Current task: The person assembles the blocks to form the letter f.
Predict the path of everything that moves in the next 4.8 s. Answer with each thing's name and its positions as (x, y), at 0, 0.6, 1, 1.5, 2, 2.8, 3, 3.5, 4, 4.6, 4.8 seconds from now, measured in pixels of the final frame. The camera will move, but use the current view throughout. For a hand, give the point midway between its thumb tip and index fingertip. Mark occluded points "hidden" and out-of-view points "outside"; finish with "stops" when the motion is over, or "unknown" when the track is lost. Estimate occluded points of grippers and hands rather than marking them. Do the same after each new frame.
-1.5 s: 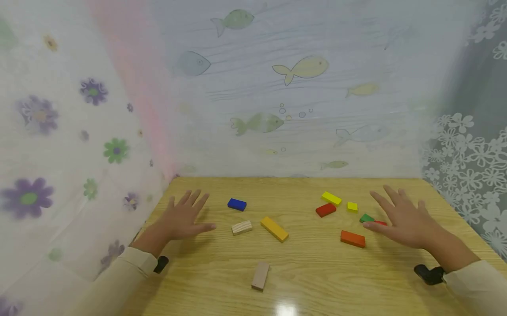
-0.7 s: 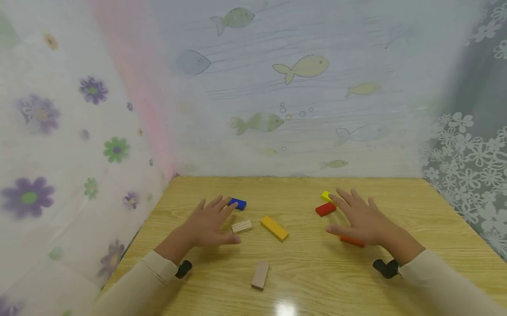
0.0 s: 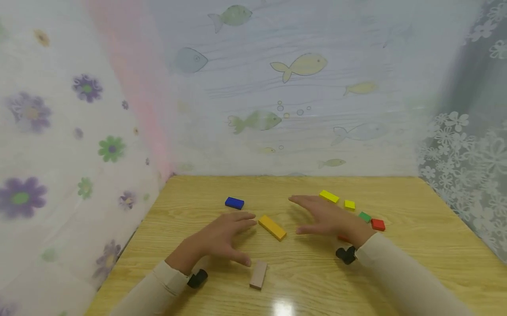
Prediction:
plain beige wooden block: (258, 275) (258, 275) (258, 275) (259, 273) (264, 267) (279, 263) (279, 263) (278, 264) (281, 261) stops
long amber block: (272, 227) (272, 227) (272, 227) (271, 227) (279, 223) (286, 227) (286, 227) (286, 227) (283, 229) stops
left hand: (252, 241) (258, 260) (259, 266) (256, 271) (260, 266) (274, 263) stops
right hand: (290, 214) (276, 222) (270, 226) (269, 226) (273, 223) (280, 227) (281, 226) (285, 226) (283, 228) stops

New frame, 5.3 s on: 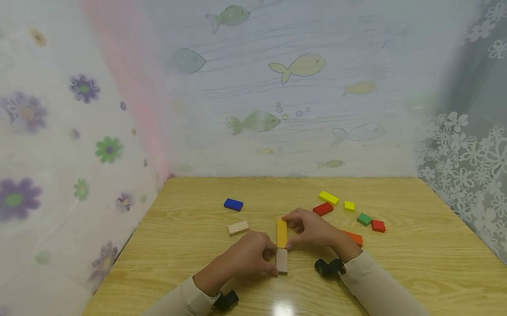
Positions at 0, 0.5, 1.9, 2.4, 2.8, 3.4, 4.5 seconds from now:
left hand: (272, 267) (273, 267) (275, 268) (275, 267) (278, 258) stops
right hand: (281, 231) (281, 232) (280, 231) (280, 232) (280, 232) (291, 212) (331, 197)

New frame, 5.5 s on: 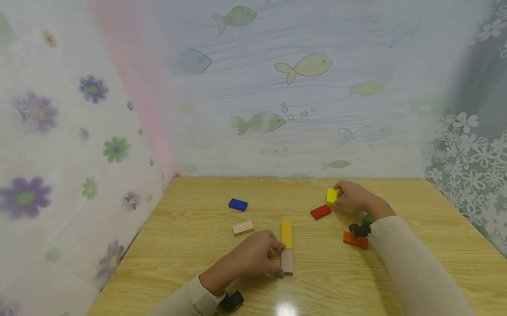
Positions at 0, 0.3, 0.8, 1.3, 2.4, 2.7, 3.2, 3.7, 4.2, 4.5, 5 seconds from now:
bright yellow rectangular block: (332, 197) (326, 189) (313, 189) (300, 197) (286, 210) stops
right hand: (330, 197) (325, 191) (312, 192) (299, 198) (286, 212) stops

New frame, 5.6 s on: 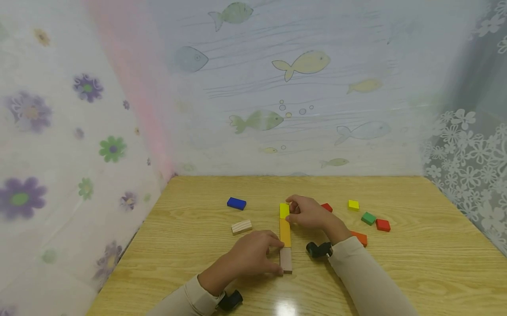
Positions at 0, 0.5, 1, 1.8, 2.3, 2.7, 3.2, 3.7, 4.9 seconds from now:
striped pale wooden block: (242, 226) (242, 226) (242, 226) (242, 226) (242, 226) (242, 226) (242, 226) (240, 220) (248, 215)
left hand: (282, 259) (282, 259) (281, 263) (281, 263) (272, 243) (256, 230) (242, 222) (236, 222) (243, 218)

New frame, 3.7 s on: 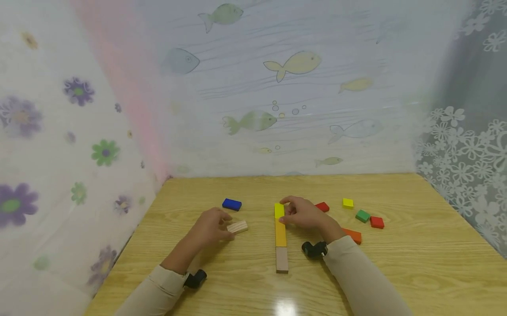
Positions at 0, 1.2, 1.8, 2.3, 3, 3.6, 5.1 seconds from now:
striped pale wooden block: (237, 227) (244, 222) (251, 216) (254, 213) (260, 211) (265, 208) (266, 207)
left hand: (233, 228) (239, 224) (245, 217) (249, 214) (254, 210) (259, 208) (258, 205)

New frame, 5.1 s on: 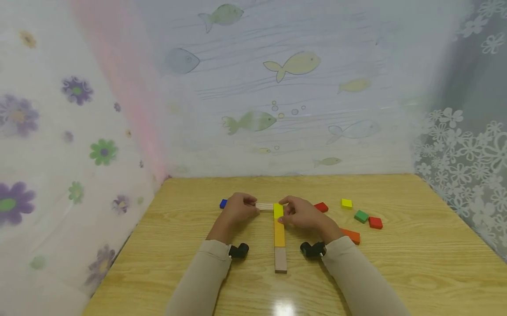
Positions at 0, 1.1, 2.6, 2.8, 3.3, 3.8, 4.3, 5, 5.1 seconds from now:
red-orange rectangular block: (353, 236) (353, 236) (353, 236) (353, 236) (353, 236) (346, 234) (346, 234) (342, 228) (340, 224)
right hand: (275, 211) (276, 211) (298, 213) (308, 218) (332, 224) (339, 237) (339, 237) (334, 231) (333, 227)

